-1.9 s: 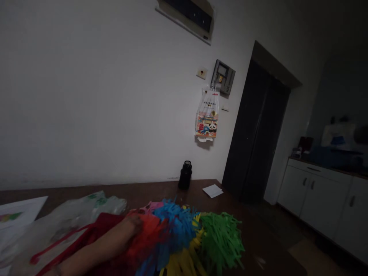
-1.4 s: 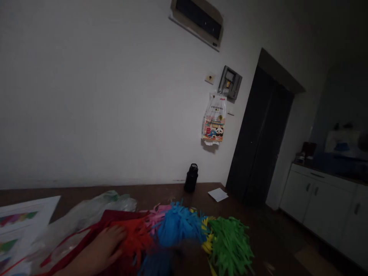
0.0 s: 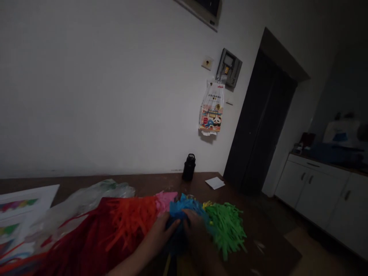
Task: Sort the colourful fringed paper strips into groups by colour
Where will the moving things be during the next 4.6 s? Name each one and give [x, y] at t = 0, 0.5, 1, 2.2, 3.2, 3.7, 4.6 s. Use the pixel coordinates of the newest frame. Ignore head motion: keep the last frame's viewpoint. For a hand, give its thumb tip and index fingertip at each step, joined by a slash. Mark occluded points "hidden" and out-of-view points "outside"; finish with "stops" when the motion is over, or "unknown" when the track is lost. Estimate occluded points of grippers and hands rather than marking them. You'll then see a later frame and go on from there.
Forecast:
right hand: [185, 219]/[180, 212] [173, 230]/[171, 228] [174, 229]/[172, 232] [176, 234]/[173, 234] [172, 234]/[172, 234] [173, 234]/[173, 234] [176, 225]/[175, 229]

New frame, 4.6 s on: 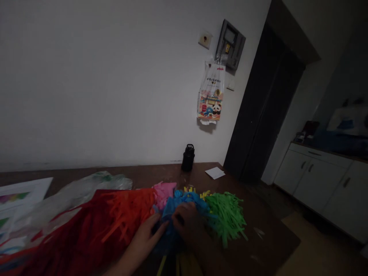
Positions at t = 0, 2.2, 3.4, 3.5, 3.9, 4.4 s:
blue fringed paper bunch: [180, 213] [172, 233] [157, 209] [157, 207] [158, 205] [146, 217]
pink fringed paper bunch: [164, 193] [164, 193] [213, 182] [202, 194] [192, 221] [201, 237]
blue fringed paper sheet: hidden [233, 224] [228, 215] [218, 225] [210, 262] outside
left hand: [168, 221]/[167, 226] [158, 216]/[157, 215] unknown
right hand: [174, 216]/[173, 220] [197, 185]/[199, 194] [217, 174]/[217, 171] [209, 191]/[209, 183] [209, 221]/[205, 209] outside/[154, 263]

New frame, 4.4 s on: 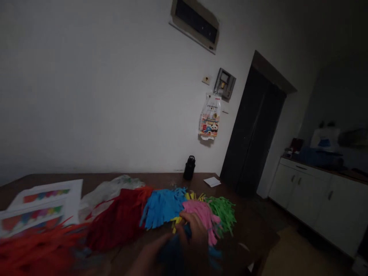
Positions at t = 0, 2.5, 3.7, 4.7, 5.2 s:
blue fringed paper sheet: [179, 251] outside [85, 245] stops
left hand: [172, 257]/[177, 237] outside unknown
right hand: [181, 225]/[179, 217] outside [182, 209]/[171, 202] [204, 207]/[203, 214] [208, 223]/[203, 225]

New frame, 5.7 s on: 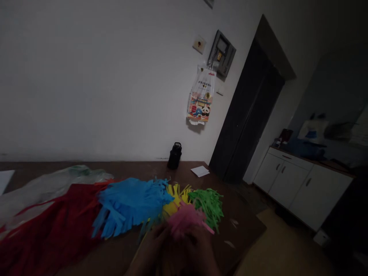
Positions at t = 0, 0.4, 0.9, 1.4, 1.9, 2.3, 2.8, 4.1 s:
pink fringed paper bunch: [186, 222] [183, 223] [180, 226] [177, 226] [174, 230] [174, 230] [174, 231] [173, 227]
left hand: [172, 226]/[173, 229] [170, 225]/[169, 228] [163, 221]/[165, 226] [167, 225]/[167, 232] [166, 225]/[166, 230] [164, 227]/[165, 229] [163, 228]/[165, 229] [157, 229]/[161, 226]
right hand: [185, 237]/[181, 239] [176, 231]/[166, 226] [167, 235]/[161, 231] [171, 233]/[166, 228] [182, 221]/[174, 222] [181, 218]/[176, 223] [180, 218]/[177, 228] [165, 230]/[162, 228]

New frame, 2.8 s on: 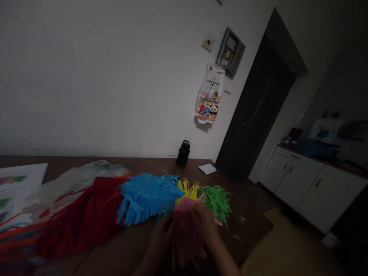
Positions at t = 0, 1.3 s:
right hand: [193, 210]/[190, 219] [179, 220]/[177, 219]

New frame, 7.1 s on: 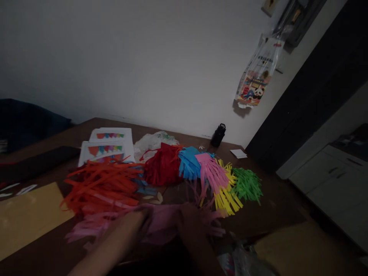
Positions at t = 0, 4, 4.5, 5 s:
pink fringed paper sheet: [161, 222] [153, 223] [161, 224] [162, 225]
right hand: [180, 215]/[176, 217] [160, 234]/[162, 223] [163, 230]/[164, 216] [171, 221]/[173, 217]

